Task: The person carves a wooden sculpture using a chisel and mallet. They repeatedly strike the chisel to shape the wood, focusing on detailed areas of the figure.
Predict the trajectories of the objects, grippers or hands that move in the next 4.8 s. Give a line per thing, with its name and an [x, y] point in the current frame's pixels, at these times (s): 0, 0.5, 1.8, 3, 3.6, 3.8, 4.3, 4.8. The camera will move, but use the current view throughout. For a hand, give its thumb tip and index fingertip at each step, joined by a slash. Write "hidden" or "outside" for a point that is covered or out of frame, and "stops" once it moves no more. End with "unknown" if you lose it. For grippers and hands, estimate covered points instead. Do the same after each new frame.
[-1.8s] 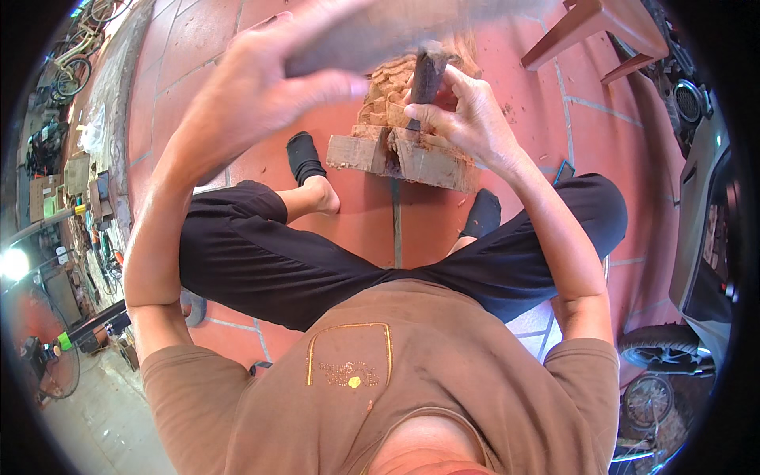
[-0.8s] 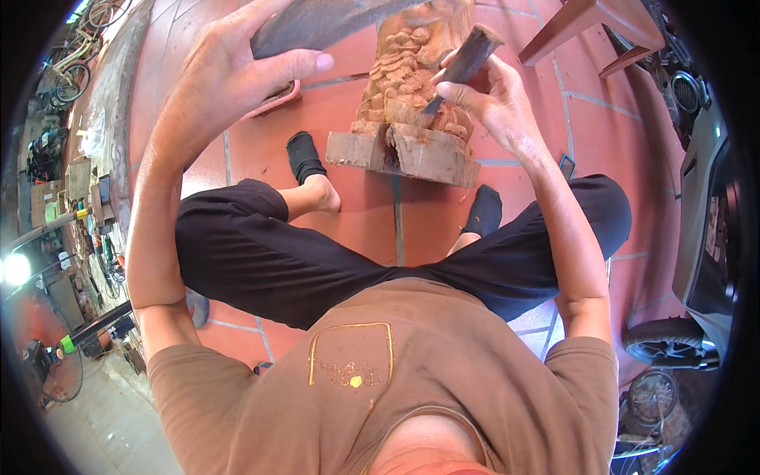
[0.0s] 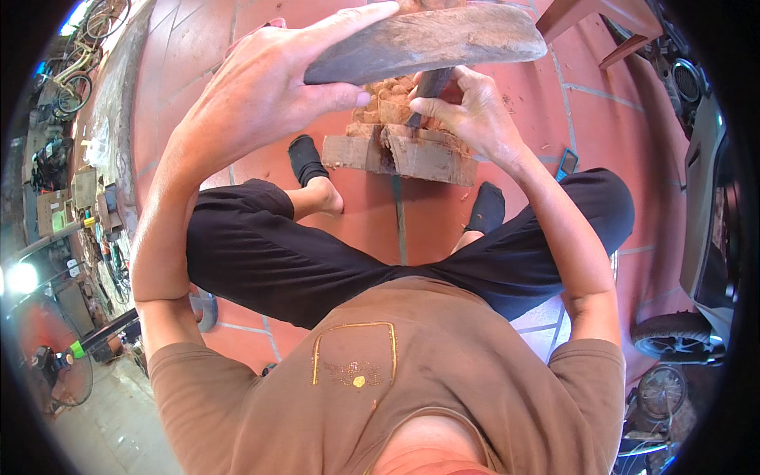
flat wooden mallet: [374, 50] [371, 39] [405, 30] [332, 16] [323, 17] [311, 18] [316, 17] [336, 21]
dark-handled chisel: [429, 88] [435, 84] [441, 94] [443, 76] [453, 59] [456, 65] [459, 71] [449, 89]
left hand: [352, 106]/[380, 0] [343, 94]/[359, 3] [398, 90]/[423, 3] [340, 63]/outside [335, 60]/outside [330, 63]/outside [328, 62]/outside [349, 60]/outside
right hand: [413, 105]/[419, 88] [416, 102]/[426, 85] [426, 114]/[434, 98] [425, 86]/[432, 70] [437, 70]/[444, 53] [432, 80]/[440, 63] [439, 85]/[446, 67] [436, 109]/[437, 91]

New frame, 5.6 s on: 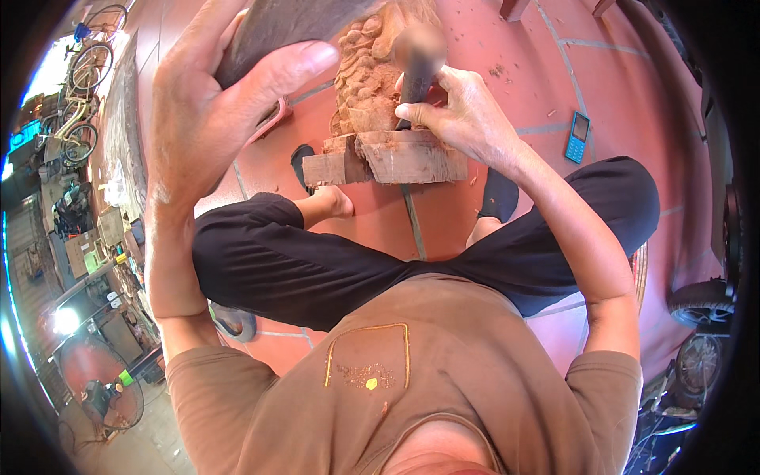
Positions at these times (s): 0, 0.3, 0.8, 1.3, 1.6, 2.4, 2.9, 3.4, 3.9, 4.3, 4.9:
flat wooden mallet: [271, 31] [344, 48] [264, 55] [319, 55] [243, 44] [246, 56] [245, 39] [319, 55] [296, 62] [274, 56] [319, 41]
dark-handled chisel: [414, 85] [416, 82] [419, 68] [387, 80] [383, 77] [418, 58] [397, 73] [394, 81] [418, 75] [478, 71] [465, 90]
left hand: [312, 69]/outside [342, 107]/[344, 8] [300, 94]/outside [313, 98]/[307, 20] [290, 74]/outside [268, 75]/[252, 11] [263, 61]/outside [312, 106]/[305, 18] [310, 106]/[303, 23] [287, 94]/[274, 17] [352, 100]/outside
right hand: [402, 110]/[412, 95] [406, 97]/[415, 82] [404, 90]/[412, 73] [389, 105]/[385, 77] [393, 104]/[387, 75] [408, 82]/[414, 61] [401, 100]/[398, 78] [393, 105]/[401, 80] [416, 100]/[423, 80] [458, 94]/[460, 79] [448, 112]/[449, 99]

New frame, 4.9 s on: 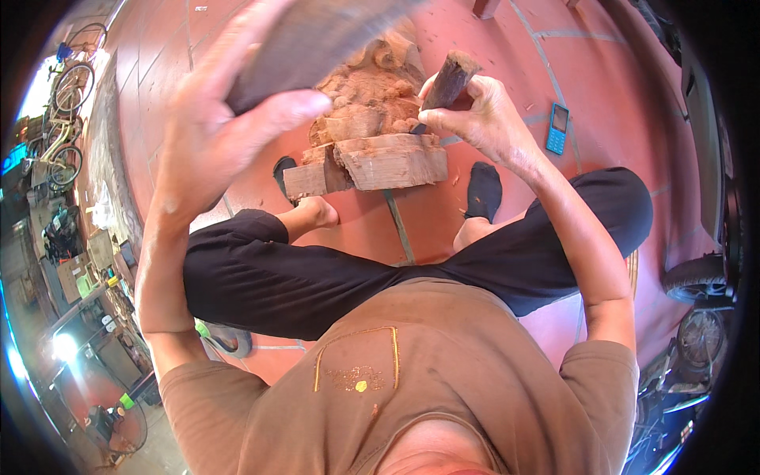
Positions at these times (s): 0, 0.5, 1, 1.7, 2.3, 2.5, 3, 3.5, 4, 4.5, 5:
flat wooden mallet: [291, 53] [347, 77] [227, 92] [226, 88] [256, 90] [264, 101] [266, 107] stops
dark-handled chisel: [442, 93] [436, 90] [477, 64] [475, 40] [461, 36] [411, 68] [408, 57] [402, 12] [410, 15] [386, 50] [371, 60]
left hand: [326, 111]/[321, 6] [334, 117]/[345, 22] [241, 125]/[221, 53] [241, 121]/[225, 45] [253, 126]/[245, 60] [259, 134]/[255, 76] [265, 141]/[261, 88] stops
right hand: [426, 116]/[427, 102] [422, 108]/[426, 97] [454, 78]/[463, 68] [450, 48]/[464, 47] [432, 47]/[444, 32] [391, 83]/[401, 63] [378, 70]/[394, 50] [371, 18]/[392, 10] [378, 31]/[395, 16] [366, 70]/[369, 46] [362, 88]/[358, 62]

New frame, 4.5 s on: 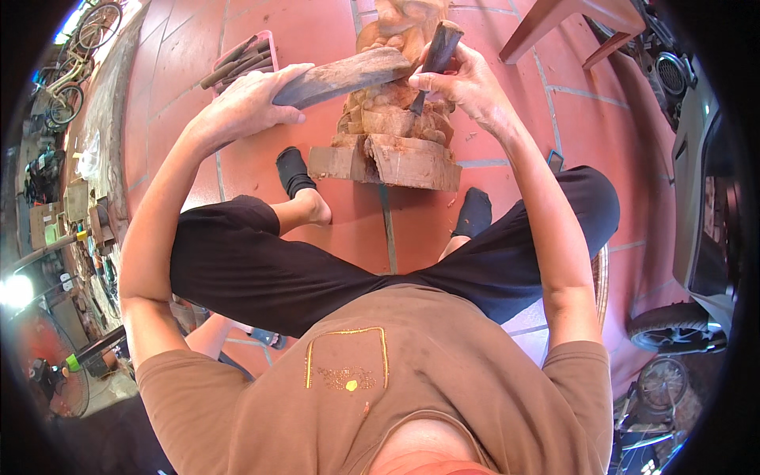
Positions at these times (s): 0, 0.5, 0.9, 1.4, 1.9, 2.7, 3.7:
dark-handled chisel: [433, 65] [421, 70] [431, 63] [410, 75] [438, 56] [439, 39] [474, 30]
right hand: [413, 77]/[419, 58] [406, 92]/[408, 69] [413, 84]/[416, 63] [400, 95]/[402, 72] [418, 75]/[423, 56] [414, 58]/[425, 37] [444, 43]/[449, 22]

